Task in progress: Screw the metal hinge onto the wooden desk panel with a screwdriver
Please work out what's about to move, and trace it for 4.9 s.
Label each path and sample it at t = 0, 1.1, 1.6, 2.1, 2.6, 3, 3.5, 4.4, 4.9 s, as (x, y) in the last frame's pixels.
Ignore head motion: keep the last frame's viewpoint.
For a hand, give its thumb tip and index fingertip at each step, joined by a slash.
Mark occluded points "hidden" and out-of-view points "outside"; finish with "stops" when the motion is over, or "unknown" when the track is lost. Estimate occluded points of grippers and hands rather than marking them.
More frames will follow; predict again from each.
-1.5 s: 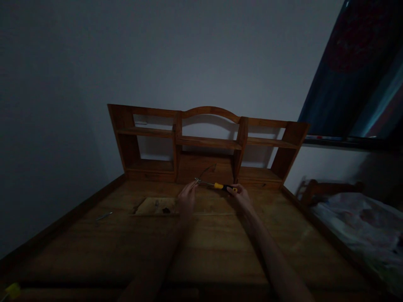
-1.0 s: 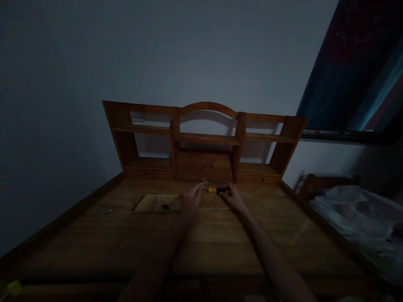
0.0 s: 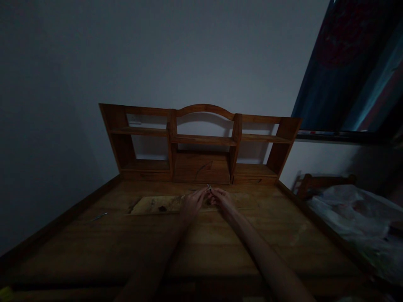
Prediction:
right hand: (212, 190)/(210, 193) (209, 193)/(209, 195) (210, 192)/(209, 196) (212, 190)/(210, 196) (209, 193)/(210, 196) (210, 192)/(209, 199) (209, 193)/(209, 197) (169, 188)/(171, 190) (103, 216)/(104, 216)

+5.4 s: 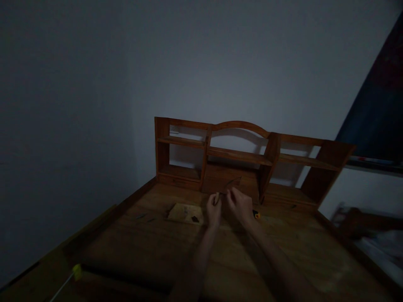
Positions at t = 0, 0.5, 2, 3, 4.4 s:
small wooden block with metal hinge: (220, 200) (235, 209) stops
small metal wrench: (224, 194) (237, 205) (234, 204) stops
left hand: (224, 195)/(224, 195) (237, 207)/(238, 206) (233, 206)/(234, 205) stops
right hand: (227, 194)/(227, 197) (240, 208)/(238, 210) stops

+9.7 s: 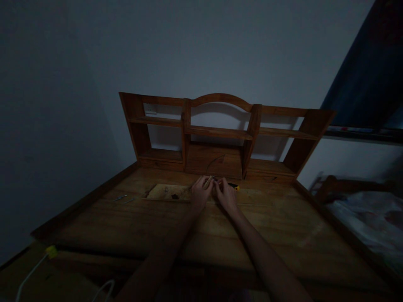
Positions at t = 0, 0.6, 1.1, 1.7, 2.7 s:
small wooden block with metal hinge: (211, 185) (211, 185) (209, 184) (207, 185) (122, 200)
left hand: (212, 181)/(212, 180) (212, 181)/(212, 180) (210, 181)/(210, 179) (204, 177)/(203, 178) (116, 191)/(116, 194)
right hand: (217, 183)/(217, 184) (218, 184)/(218, 184) (221, 182)/(221, 182) (220, 183)/(220, 184) (202, 189)/(201, 190)

